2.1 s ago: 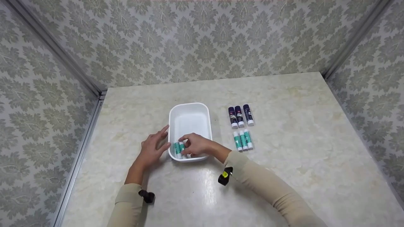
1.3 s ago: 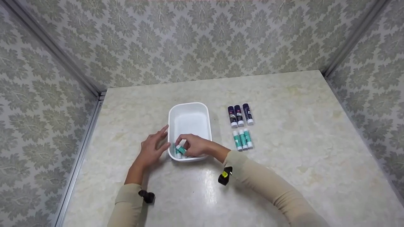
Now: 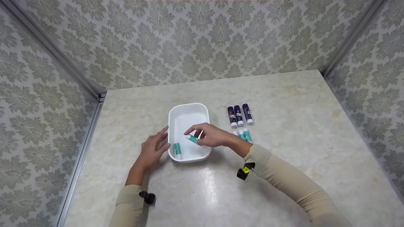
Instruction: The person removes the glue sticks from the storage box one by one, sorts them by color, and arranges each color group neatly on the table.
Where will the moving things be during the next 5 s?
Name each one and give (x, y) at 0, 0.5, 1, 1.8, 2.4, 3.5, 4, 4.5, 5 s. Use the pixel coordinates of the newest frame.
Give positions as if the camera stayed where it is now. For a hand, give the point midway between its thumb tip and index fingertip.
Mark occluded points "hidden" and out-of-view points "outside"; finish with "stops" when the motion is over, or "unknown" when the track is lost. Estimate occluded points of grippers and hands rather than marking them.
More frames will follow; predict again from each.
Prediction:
green and white glue stick: (194, 139) (211, 133) (230, 132) (252, 132) (253, 136) stops
right hand: (188, 138) (205, 131) (223, 128) (244, 128) (245, 131) (245, 128) (232, 123) (210, 127) (192, 132)

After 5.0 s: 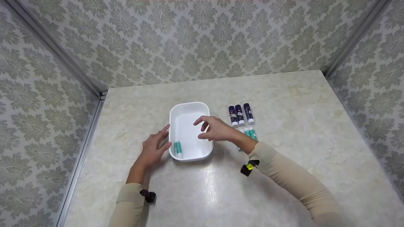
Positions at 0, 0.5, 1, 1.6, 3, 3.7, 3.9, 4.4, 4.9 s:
green and white glue stick: (178, 148) (178, 148) (178, 148) (178, 148) (184, 147) (194, 138) (198, 137) (212, 132) (231, 133)
right hand: (193, 130) (182, 136) (176, 141) (175, 145) (179, 145) (189, 136) (192, 135) (205, 129) (223, 128)

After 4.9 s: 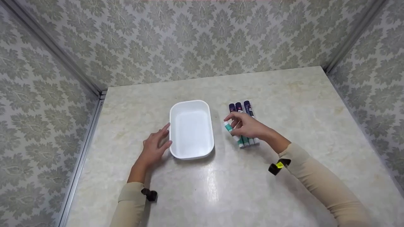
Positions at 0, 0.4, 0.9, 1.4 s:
green and white glue stick: (231, 131) (247, 129) (259, 130) (260, 132)
right hand: (224, 126) (240, 125) (252, 124) (254, 127)

